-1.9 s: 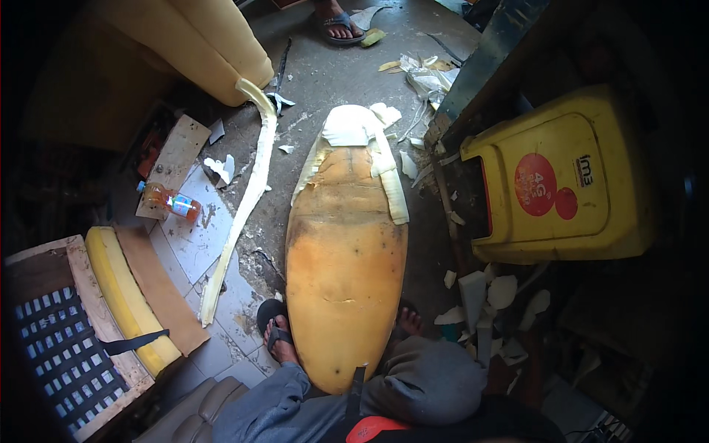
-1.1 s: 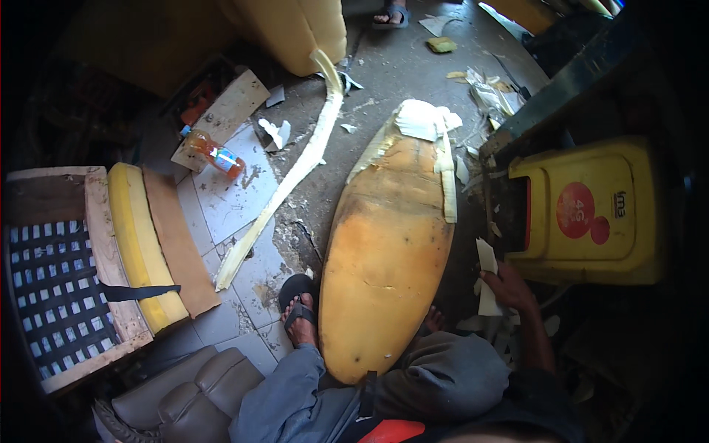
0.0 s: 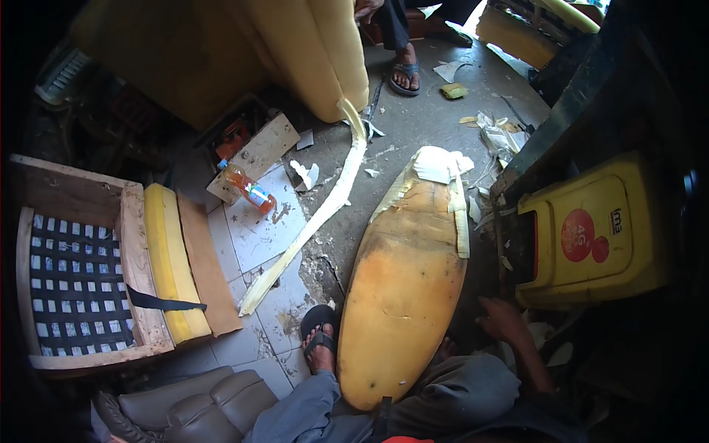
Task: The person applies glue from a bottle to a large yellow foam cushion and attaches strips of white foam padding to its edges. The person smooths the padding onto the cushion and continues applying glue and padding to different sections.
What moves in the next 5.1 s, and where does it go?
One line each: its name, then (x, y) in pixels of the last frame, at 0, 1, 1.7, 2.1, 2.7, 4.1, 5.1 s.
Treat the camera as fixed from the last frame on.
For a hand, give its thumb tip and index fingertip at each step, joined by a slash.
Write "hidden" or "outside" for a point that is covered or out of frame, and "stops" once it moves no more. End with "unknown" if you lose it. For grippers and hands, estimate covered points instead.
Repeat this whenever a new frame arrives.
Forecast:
large yellow foam cushion: (407, 282) (407, 277) (416, 263) (422, 258) (417, 247) (416, 261) (416, 261)
left hand: (313, 376)/(309, 372) (357, 335)/(336, 316) (379, 316)/(357, 302) (385, 318)/(382, 298) (374, 309)/(360, 292) (289, 441)/(326, 421) (315, 229)/(304, 224)
right hand: (480, 320)/(482, 301) (435, 332)/(456, 297) (447, 309)/(452, 294) (466, 306)/(474, 290) (445, 307)/(442, 293) (405, 286)/(406, 282) (413, 291)/(412, 285)

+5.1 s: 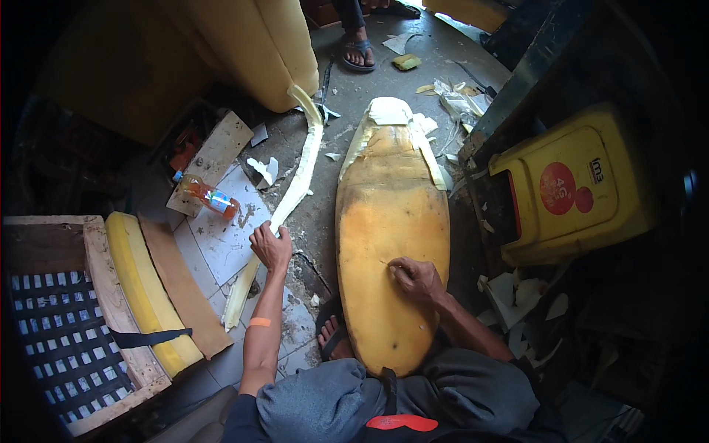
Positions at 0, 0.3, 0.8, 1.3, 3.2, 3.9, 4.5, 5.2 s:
large yellow foam cushion: (392, 238) (392, 238) (392, 238) (392, 238) (392, 238) (391, 229) (395, 247) (394, 253)
long white foam strip: (288, 205) (290, 201) (290, 197) (357, 213) (360, 185) (384, 197) (387, 250) (397, 149)
left hand: (280, 227)/(268, 224) (284, 217)/(269, 208) (270, 237)/(261, 225) (308, 252)/(304, 237) (321, 222)/(315, 224) (345, 248)/(326, 223) (353, 277)/(341, 244) (386, 144)/(382, 134)
right hand: (394, 270)/(392, 265) (394, 271)/(392, 265) (391, 268)/(390, 264) (370, 310)/(363, 289) (441, 244)/(440, 221) (431, 240)/(445, 210) (427, 278)/(429, 244) (423, 156)/(419, 144)

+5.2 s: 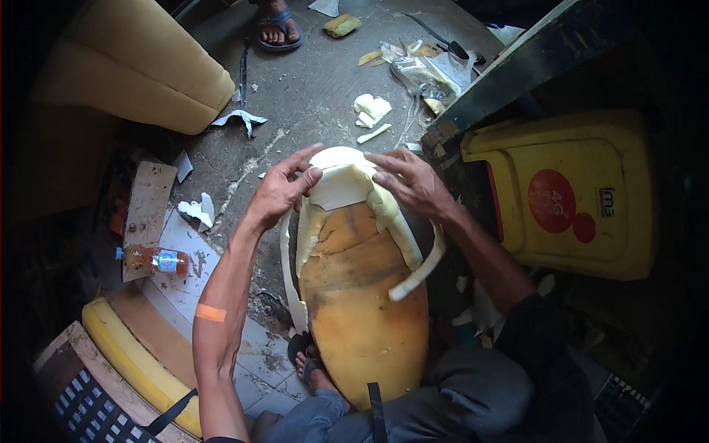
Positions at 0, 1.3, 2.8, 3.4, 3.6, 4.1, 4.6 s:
left hand: (323, 172)/(318, 148) (317, 168)/(314, 156) (296, 185)/(296, 173) (294, 200)/(288, 186) (295, 206)/(287, 188) (296, 229)/(292, 209) (293, 250)/(289, 225)
right hand: (375, 177)/(368, 156) (363, 162)/(355, 153) (372, 204)/(364, 178) (376, 209)/(370, 181) stops

